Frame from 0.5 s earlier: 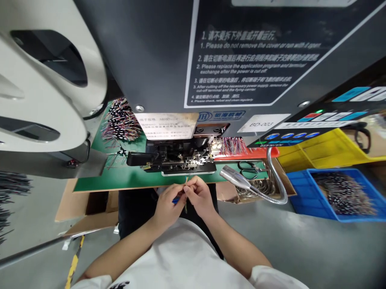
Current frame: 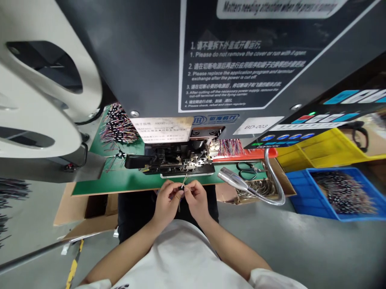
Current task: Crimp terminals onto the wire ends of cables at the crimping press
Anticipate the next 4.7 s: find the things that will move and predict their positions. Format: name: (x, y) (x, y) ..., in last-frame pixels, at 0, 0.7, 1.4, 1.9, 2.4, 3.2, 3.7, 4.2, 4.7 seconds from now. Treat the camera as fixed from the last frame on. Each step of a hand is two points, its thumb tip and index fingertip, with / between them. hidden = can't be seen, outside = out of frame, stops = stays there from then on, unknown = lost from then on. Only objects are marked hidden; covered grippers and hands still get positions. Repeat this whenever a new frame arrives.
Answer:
short multi-core cable with coloured wire ends: (183, 186) (182, 198) (189, 176) stops
left hand: (182, 190)/(183, 186) (192, 194)/(188, 194) (192, 182)/(191, 181) (190, 181)/(191, 182) (190, 179)/(192, 179) stops
right hand: (185, 186)/(187, 191) (187, 192)/(188, 191) (192, 173)/(193, 173) (191, 173)/(190, 169) stops

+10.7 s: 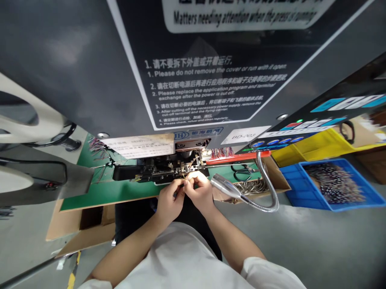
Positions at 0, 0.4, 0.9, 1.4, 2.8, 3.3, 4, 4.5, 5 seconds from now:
short multi-core cable with coloured wire ends: (184, 180) (182, 180) (181, 180) (183, 180) (235, 204) hidden hidden hidden hidden
short multi-core cable with coloured wire ends: hidden hidden hidden hidden hidden (105, 171) (103, 181) (148, 248) (176, 231)
left hand: (183, 187)/(186, 183) (183, 187)/(186, 184) (181, 186)/(185, 183) (182, 187)/(186, 184) (201, 216)/(202, 200) (138, 211)/(142, 207) (100, 191)/(105, 190) (149, 248)/(157, 246) (177, 228)/(177, 227)
right hand: (186, 181)/(187, 181) (186, 181)/(184, 182) (184, 180)/(183, 178) (187, 180)/(184, 178) (238, 200)/(238, 202) unknown

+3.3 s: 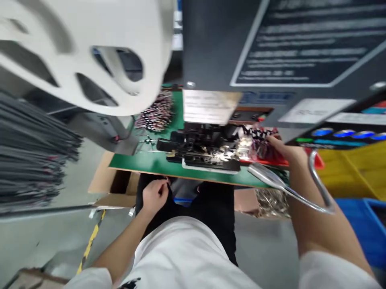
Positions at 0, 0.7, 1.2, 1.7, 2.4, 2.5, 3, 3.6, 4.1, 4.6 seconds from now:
short multi-core cable with coloured wire ends: (145, 144) (143, 151) (174, 211) (204, 204) (234, 186) (228, 187) (202, 178) (213, 176) (212, 169) (214, 168)
left hand: (164, 184)/(167, 182) (138, 158)/(141, 159) (173, 214)/(178, 216) (205, 201)/(204, 202) (225, 191)/(239, 189) (222, 194)/(233, 192) (199, 183)/(201, 181) (209, 182)/(211, 179) (215, 174)/(210, 175) (214, 176)/(213, 174)

